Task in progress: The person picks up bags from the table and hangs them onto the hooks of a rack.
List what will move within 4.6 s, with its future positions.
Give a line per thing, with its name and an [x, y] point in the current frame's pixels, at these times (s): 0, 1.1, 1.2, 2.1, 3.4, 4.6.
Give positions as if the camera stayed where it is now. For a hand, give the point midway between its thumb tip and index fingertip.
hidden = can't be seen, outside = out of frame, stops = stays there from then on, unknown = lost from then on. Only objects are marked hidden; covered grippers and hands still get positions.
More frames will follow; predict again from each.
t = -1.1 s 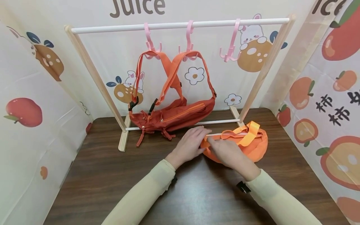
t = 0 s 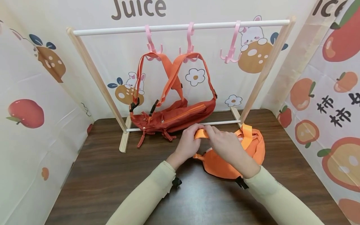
bright orange waist bag: [231, 159] [219, 157] [217, 157] [210, 154] [216, 150] [223, 125]
left hand: [203, 133] [184, 122] [181, 121] [174, 114] [212, 83] [215, 57]
right hand: [209, 134] [226, 118] [226, 117] [233, 103] [227, 84] [249, 49]

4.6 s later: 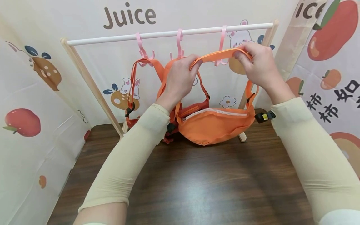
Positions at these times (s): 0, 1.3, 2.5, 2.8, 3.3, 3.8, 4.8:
left hand: [203, 60] [204, 63] [198, 84] [197, 88] [197, 93] [195, 97] [191, 112]
right hand: [236, 52] [231, 55] [229, 63] [228, 64] [231, 65] [232, 70] [220, 98]

